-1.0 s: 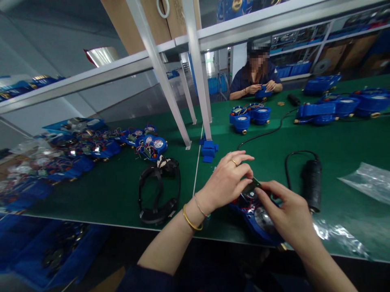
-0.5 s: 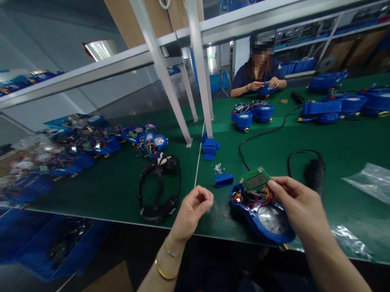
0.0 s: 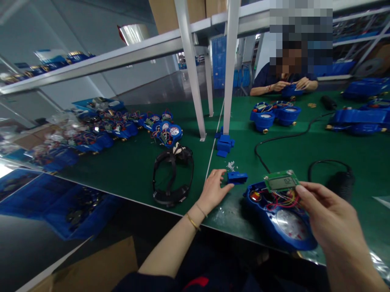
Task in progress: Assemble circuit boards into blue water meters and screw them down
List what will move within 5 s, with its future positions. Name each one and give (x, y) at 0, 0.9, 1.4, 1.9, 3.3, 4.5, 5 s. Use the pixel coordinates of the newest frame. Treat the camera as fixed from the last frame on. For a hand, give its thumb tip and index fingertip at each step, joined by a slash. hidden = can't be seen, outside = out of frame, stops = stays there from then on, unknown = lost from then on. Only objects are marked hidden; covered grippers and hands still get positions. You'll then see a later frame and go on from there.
small blue plastic tray: (237, 177) (203, 167) (206, 170) (228, 175) (271, 169) stops
left hand: (233, 186)/(228, 174) (214, 169)/(214, 174) (217, 177)/(219, 179) (223, 168)/(220, 179) (274, 183)/(265, 180) (266, 163)/(254, 170) (268, 167)/(259, 172)

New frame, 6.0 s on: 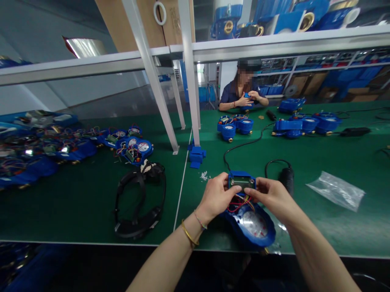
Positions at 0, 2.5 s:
green circuit board with LCD: (242, 184) (254, 193)
small blue plastic tray: (242, 179) (250, 194)
left hand: (241, 189)/(235, 186) (239, 218)/(232, 197)
right hand: (243, 189)/(249, 192) (251, 198)/(256, 194)

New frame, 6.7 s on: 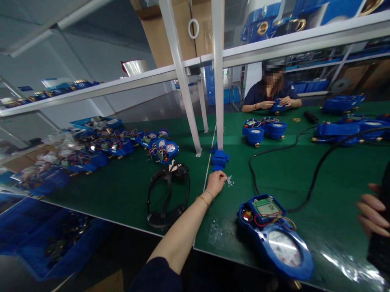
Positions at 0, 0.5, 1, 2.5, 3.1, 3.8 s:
black corded electric screwdriver: hidden hidden (317, 164) hidden (336, 140) (325, 148)
left hand: (229, 175)/(227, 174) (214, 168)/(217, 169) (225, 193)/(223, 193) (257, 216)/(243, 197) (268, 219)/(257, 200) (268, 222)/(254, 199)

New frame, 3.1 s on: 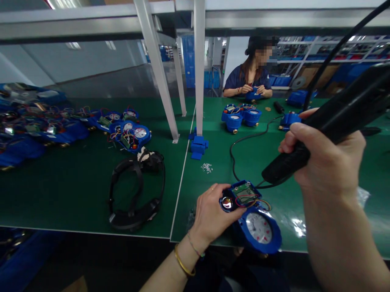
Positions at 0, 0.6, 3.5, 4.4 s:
black corded electric screwdriver: (329, 126) (318, 135) hidden (306, 122)
left hand: (246, 207)/(235, 189) (245, 210)/(232, 187) (245, 213)/(226, 183) (243, 211)/(228, 188)
right hand: (290, 127)/(303, 121) (275, 142)/(287, 132) unknown

